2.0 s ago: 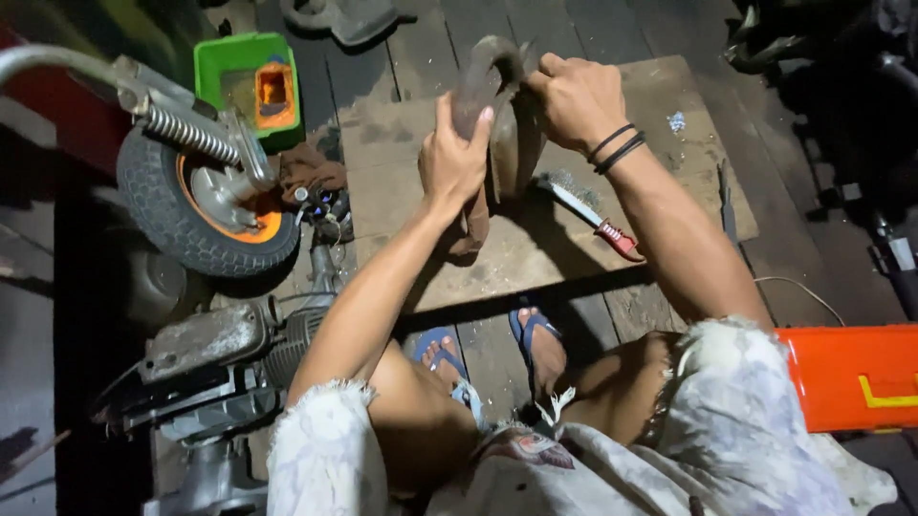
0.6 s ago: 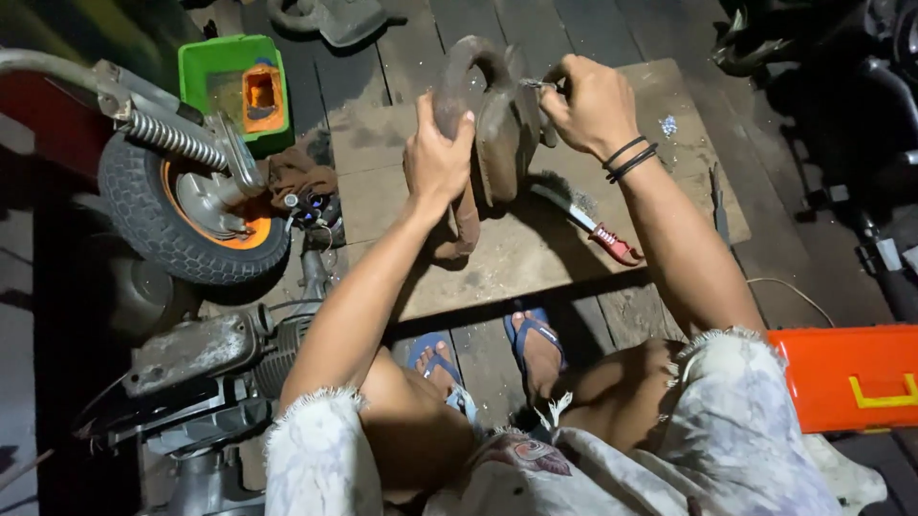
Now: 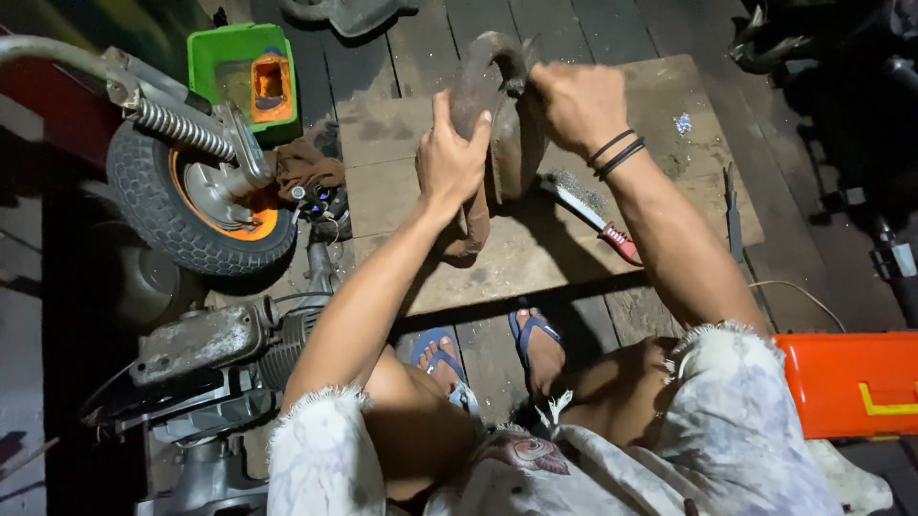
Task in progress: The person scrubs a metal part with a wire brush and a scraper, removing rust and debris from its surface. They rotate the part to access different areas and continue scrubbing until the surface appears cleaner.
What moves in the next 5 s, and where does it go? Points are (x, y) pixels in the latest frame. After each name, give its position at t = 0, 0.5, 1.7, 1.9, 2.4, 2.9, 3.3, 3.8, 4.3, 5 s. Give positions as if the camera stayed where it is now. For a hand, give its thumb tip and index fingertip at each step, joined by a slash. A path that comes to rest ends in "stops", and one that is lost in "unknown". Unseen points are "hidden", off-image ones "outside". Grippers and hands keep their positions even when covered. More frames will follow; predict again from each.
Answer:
small hand wire brush: (519, 86) (523, 99) (515, 113) (517, 110) (530, 91) (518, 109) (523, 89) (507, 105) (514, 97) (521, 95)
left hand: (483, 112)/(456, 91) (482, 112)/(453, 88) (492, 117)/(460, 90) (493, 115)/(459, 89) (503, 122)/(471, 95) (499, 116)/(469, 95) (495, 114)/(465, 95) (485, 108)/(464, 92) (487, 107)/(465, 91) (494, 114)/(465, 95)
right hand: (524, 82)/(549, 92) (530, 101)/(545, 100) (521, 112)/(541, 114) (519, 117)/(537, 115) (530, 108)/(547, 106) (522, 121)/(538, 119) (537, 90)/(534, 98) (512, 112)/(520, 124) (517, 106)/(533, 109) (528, 103)/(542, 116)

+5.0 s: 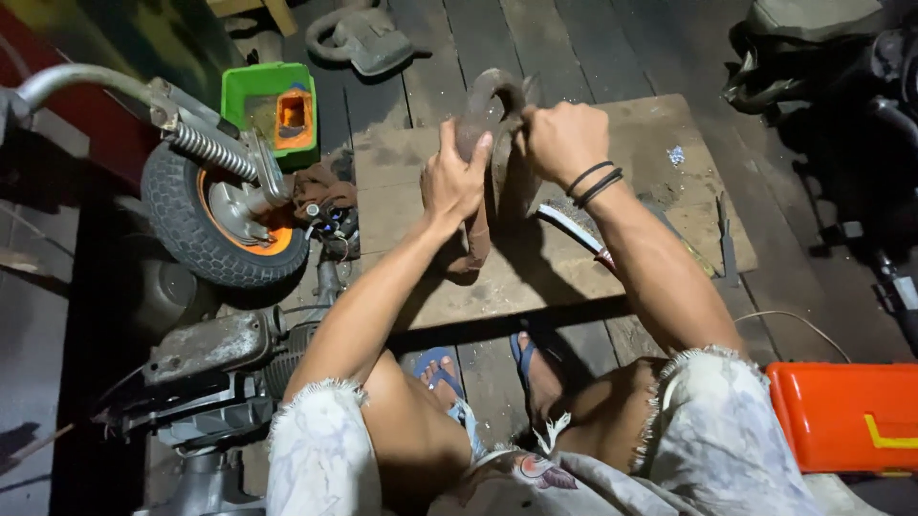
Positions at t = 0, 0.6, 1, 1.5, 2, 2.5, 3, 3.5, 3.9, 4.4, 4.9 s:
rusty exhaust muffler with curved pipe: (512, 152) (514, 153) (504, 149) (508, 152) (505, 147) (501, 136) (494, 126) (491, 132) (486, 129) (495, 133) (499, 131)
small hand wire brush: (516, 123) (519, 127) (515, 124) (524, 122) (519, 121) (497, 159) (493, 153) (513, 148) (491, 140) (490, 163) (492, 148)
left hand: (489, 138)/(465, 122) (491, 140)/(461, 123) (478, 133)/(454, 118) (488, 140)/(464, 122) (482, 139)/(461, 123) (476, 130)/(453, 114) (457, 117)/(445, 112) (457, 119)/(432, 105) (457, 120)/(445, 112) stops
right hand: (522, 130)/(536, 143) (521, 136)/(535, 135) (513, 133)/(532, 138) (521, 121)/(555, 136) (522, 125)/(543, 139) (502, 170)/(515, 171) (497, 171)/(512, 173) (513, 152)/(531, 144) (495, 155)/(509, 160) (495, 169)/(509, 174) (498, 160)/(511, 165)

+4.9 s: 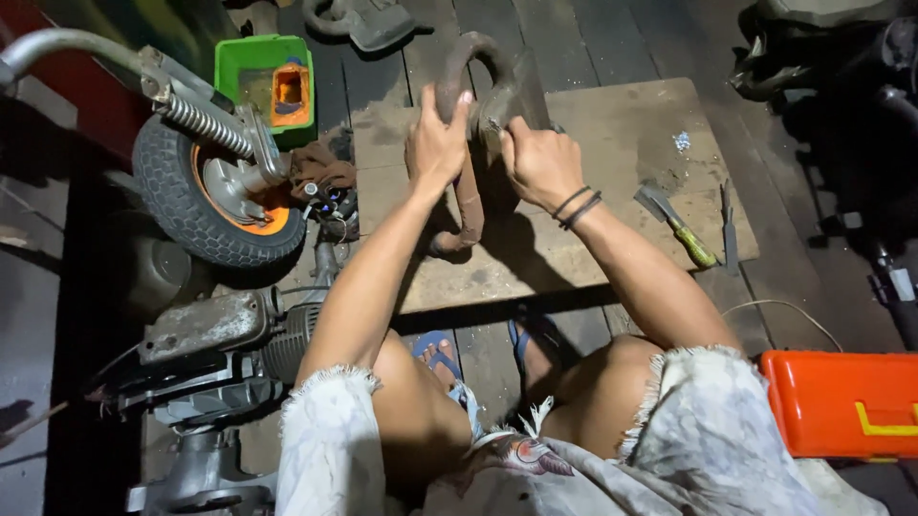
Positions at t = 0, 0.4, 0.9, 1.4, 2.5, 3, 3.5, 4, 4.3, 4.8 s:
small hand wire brush: (498, 128) (503, 182) (505, 193) (499, 212) (506, 140) (514, 143) (511, 150) (506, 158) stops
left hand: (464, 94)/(447, 88) (465, 93)/(441, 87) (463, 95)/(439, 85) (467, 93)/(429, 82) (463, 95)/(429, 80) (463, 95)/(426, 81) (464, 95)/(445, 87) stops
right hand: (504, 140)/(517, 145) (510, 183)/(520, 186) (508, 197)/(522, 198) (501, 214)/(514, 215) (513, 148)/(525, 134) (520, 150)/(529, 148) (517, 155)/(513, 145) (514, 163)/(520, 165) (509, 173)/(519, 166) (515, 166)/(532, 167)

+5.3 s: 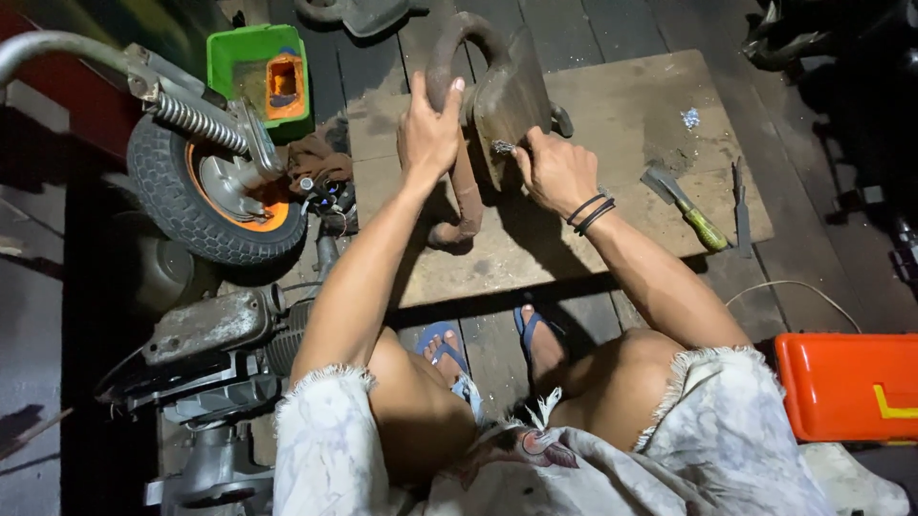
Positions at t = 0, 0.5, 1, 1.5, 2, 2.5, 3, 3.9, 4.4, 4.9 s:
rusty exhaust muffler with curved pipe: (502, 103) (504, 102) (499, 114) (495, 111) (502, 116) (531, 130) (530, 122) (526, 125) (527, 127) (522, 132)
small hand wire brush: (508, 148) (513, 150) (508, 102) (510, 69) (577, 47) (636, 62) (572, 84) (570, 88) (575, 81) (569, 85)
left hand: (457, 82)/(436, 70) (457, 83)/(424, 66) (457, 82)/(433, 68) (457, 83)/(430, 71) (465, 55)/(436, 50) (493, 71)/(474, 42) (496, 62)/(477, 36) (496, 65)/(475, 40) stops
right hand: (518, 147)/(538, 150) (520, 146)/(541, 150) (516, 93)/(534, 99) (512, 67)/(528, 69) (593, 40)/(598, 42) (648, 63)/(652, 63) (578, 81)/(590, 80) (583, 82)/(592, 78) (580, 71)/(591, 79) (579, 78)/(582, 81)

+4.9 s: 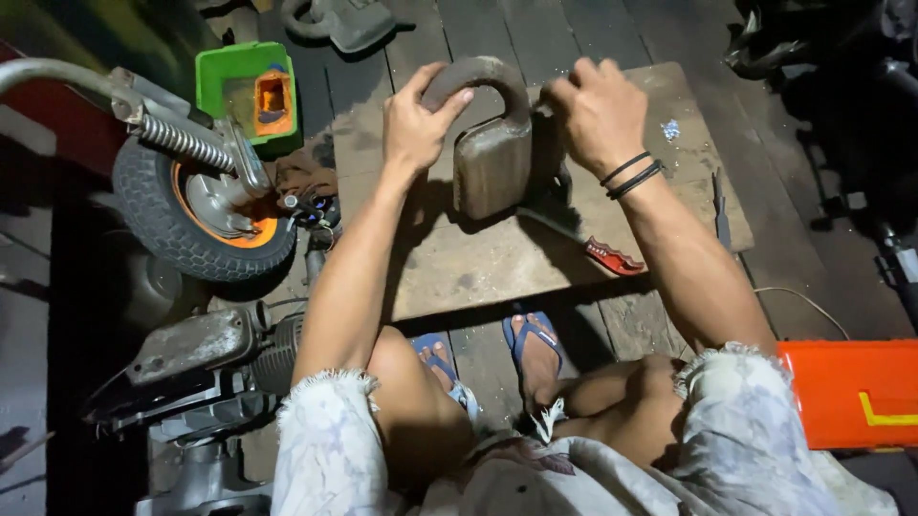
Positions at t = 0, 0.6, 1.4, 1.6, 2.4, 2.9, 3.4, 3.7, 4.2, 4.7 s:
right hand: (553, 95)/(557, 97) (568, 102)/(559, 100) (556, 98)/(565, 107) (551, 100)/(561, 101) (555, 102)/(567, 103) (557, 101)/(571, 106) (573, 103)/(574, 116) stops

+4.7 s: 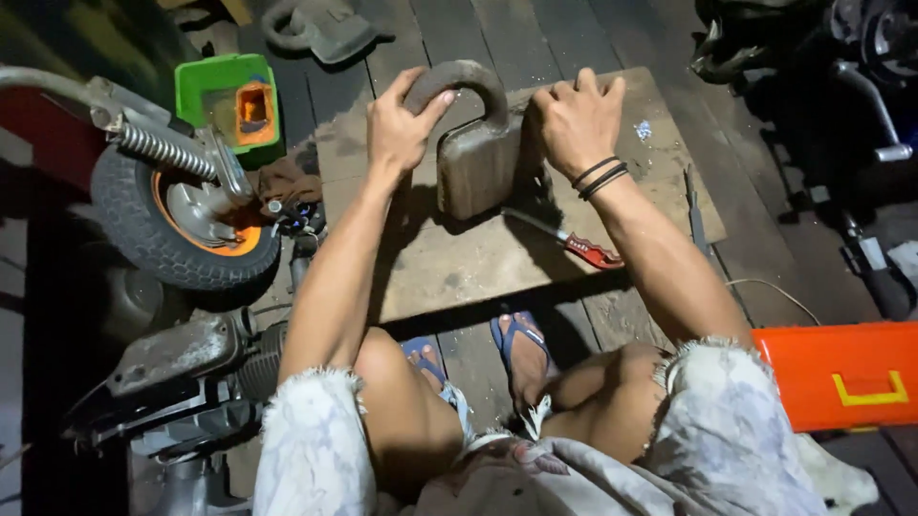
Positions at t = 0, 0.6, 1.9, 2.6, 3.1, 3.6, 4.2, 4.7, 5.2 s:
small hand wire brush: (529, 106) (524, 114) (533, 111) (526, 115) (519, 119) (550, 107) (524, 119) (531, 116) (564, 107)
right hand: (550, 112)/(547, 119) (548, 113)/(546, 117) (545, 113)/(553, 115) (542, 107)/(557, 115) (526, 126)/(538, 126) (551, 117)/(555, 115) (532, 120)/(552, 121) (537, 114)/(559, 122) (570, 106)/(580, 105)

